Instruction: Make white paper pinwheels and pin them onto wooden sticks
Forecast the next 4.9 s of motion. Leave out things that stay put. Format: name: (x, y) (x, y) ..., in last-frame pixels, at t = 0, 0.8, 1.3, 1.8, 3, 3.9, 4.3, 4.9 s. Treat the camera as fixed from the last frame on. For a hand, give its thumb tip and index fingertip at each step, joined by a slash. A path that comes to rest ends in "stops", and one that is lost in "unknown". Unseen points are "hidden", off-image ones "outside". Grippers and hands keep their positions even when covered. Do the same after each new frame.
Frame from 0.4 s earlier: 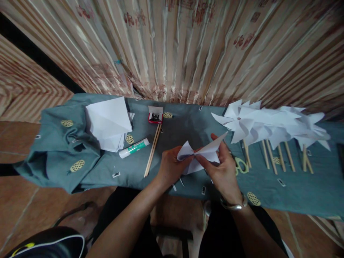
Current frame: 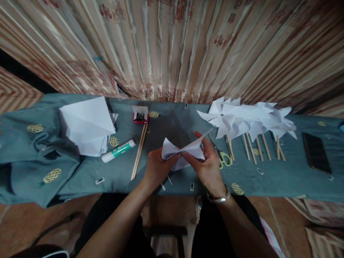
white paper pinwheel: (183, 152) (183, 153) (184, 154) (183, 153) (180, 168) (221, 204) (229, 201) (227, 199)
wooden stick: (138, 151) (138, 151) (138, 151) (138, 151) (139, 149) (182, 154) (198, 168) (203, 177)
left hand: (180, 154)/(180, 152) (179, 154)/(181, 152) (179, 155)/(183, 153) (180, 153)/(181, 151) (144, 138)/(145, 136) (186, 162)/(188, 157) (201, 176)/(204, 173) (204, 184)/(208, 178)
right hand: (184, 153)/(194, 134) (184, 153)/(190, 138) (185, 154)/(191, 139) (184, 153)/(190, 140) (184, 167)/(187, 153) (225, 199)/(237, 177) (230, 192)/(247, 170) (227, 196)/(246, 173)

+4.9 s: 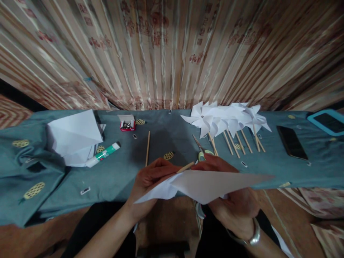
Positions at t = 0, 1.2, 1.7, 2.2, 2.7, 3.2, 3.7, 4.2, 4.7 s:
white paper pinwheel: (196, 184) (202, 198) (199, 196) (191, 191) (177, 165) (170, 151) (151, 132) (159, 124) (163, 121)
wooden stick: (180, 171) (118, 191) (114, 195) (114, 196) (174, 158) (161, 166) (144, 178) (158, 163) (161, 158)
left hand: (177, 174)/(182, 169) (167, 192)/(178, 172) (158, 190)/(175, 173) (158, 192)/(171, 172) (165, 168)/(170, 169) (166, 164)/(161, 167) (156, 149)/(150, 148) (159, 146)/(158, 144) (165, 156)/(163, 151)
right hand: (198, 182)/(204, 156) (199, 187)/(189, 172) (190, 189)/(186, 174) (184, 181)/(178, 174) (179, 165)/(180, 147) (188, 156)/(193, 135) (182, 161)/(178, 160) (154, 185)/(154, 191) (161, 176)/(162, 178)

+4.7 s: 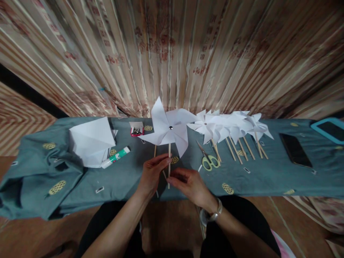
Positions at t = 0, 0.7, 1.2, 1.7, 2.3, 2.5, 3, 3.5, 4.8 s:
white paper pinwheel: (171, 128) (177, 133) (177, 133) (182, 136) (179, 134) stops
wooden stick: (169, 161) (175, 165) (175, 171) (176, 173) (176, 166) (176, 165) (176, 174) (176, 176) (175, 165)
left hand: (173, 159)/(170, 155) (178, 162)/(177, 159) (178, 163)/(177, 158) (180, 167)/(178, 163) (179, 164)/(176, 160) (179, 164)/(176, 160) (178, 164)/(177, 159) (179, 164)/(179, 161) (178, 164)/(176, 159)
right hand: (169, 177)/(169, 180) (186, 155)/(187, 160) (194, 152)/(194, 159) (203, 145)/(205, 140) (195, 151)/(198, 148) (193, 152)/(195, 152) (185, 157)/(187, 162) (180, 160)/(181, 166) (190, 159)/(192, 156)

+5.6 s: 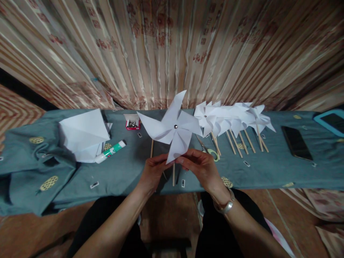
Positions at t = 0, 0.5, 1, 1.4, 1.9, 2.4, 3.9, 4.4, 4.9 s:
white paper pinwheel: (176, 127) (168, 124) (173, 124) (181, 128) (178, 127) (169, 122) (209, 115) stops
wooden stick: (174, 172) (171, 166) (175, 166) (178, 167) (176, 161) (173, 156) (216, 143) stops
left hand: (179, 161)/(177, 156) (174, 155)/(171, 153) (178, 155)/(176, 153) (183, 161)/(180, 157) (181, 158)/(178, 154) (177, 153)/(174, 148) (151, 164)/(156, 159) (158, 175)/(164, 176) (157, 186)/(166, 181)
right hand: (178, 159)/(179, 158) (191, 151)/(189, 154) (203, 142)/(201, 140) (209, 136)/(207, 134) (195, 144)/(193, 147) (174, 164)/(174, 168) (158, 173)/(155, 170) (67, 166)/(76, 166) (85, 152)/(90, 151)

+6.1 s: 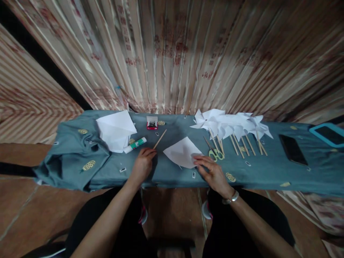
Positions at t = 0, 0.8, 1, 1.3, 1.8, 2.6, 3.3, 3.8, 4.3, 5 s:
square white paper sheet: (183, 153) (184, 153) (184, 151) (183, 152) (183, 153) (187, 154) (192, 166) (192, 165) (185, 168) (178, 160)
left hand: (149, 159)/(160, 154) (173, 158)/(175, 148) (184, 171)/(189, 160) (187, 180)/(186, 163) (188, 181)/(186, 163) (167, 182)/(170, 164) (179, 167)/(176, 154) (190, 186)/(184, 162) (173, 168)/(160, 151) (172, 171)/(168, 155)
right hand: (197, 165)/(193, 165) (194, 152)/(192, 150) (194, 152)/(192, 149) (193, 153)/(192, 149) (188, 159)/(194, 147) (210, 165)/(204, 154) (205, 173)/(201, 164) (206, 174)/(200, 162) (204, 184)/(187, 172) (187, 158)/(185, 158)

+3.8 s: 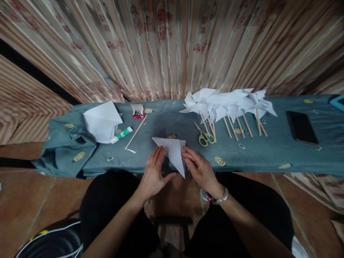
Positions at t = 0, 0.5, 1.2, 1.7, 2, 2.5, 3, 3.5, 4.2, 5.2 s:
square white paper sheet: (173, 152) (167, 155) (161, 147) (161, 143) (162, 144) (162, 143) (163, 143) (164, 143) (162, 144) (164, 147)
left hand: (174, 172)/(166, 149) (155, 156)/(140, 140) (155, 158)/(152, 144) (163, 162)/(166, 149) (168, 165)/(167, 150) (169, 167)/(167, 150) (169, 169)/(167, 151) (169, 169)/(167, 150) (168, 168)/(169, 152) (145, 178)/(148, 161)
right hand: (187, 160)/(182, 148) (187, 169)/(170, 158) (171, 145)/(170, 145) (168, 141)/(168, 142) (168, 141)/(168, 142) (169, 140)/(168, 141) (167, 148)/(171, 136) (170, 147)/(172, 139) (175, 141)/(173, 143) (189, 144)/(188, 135)

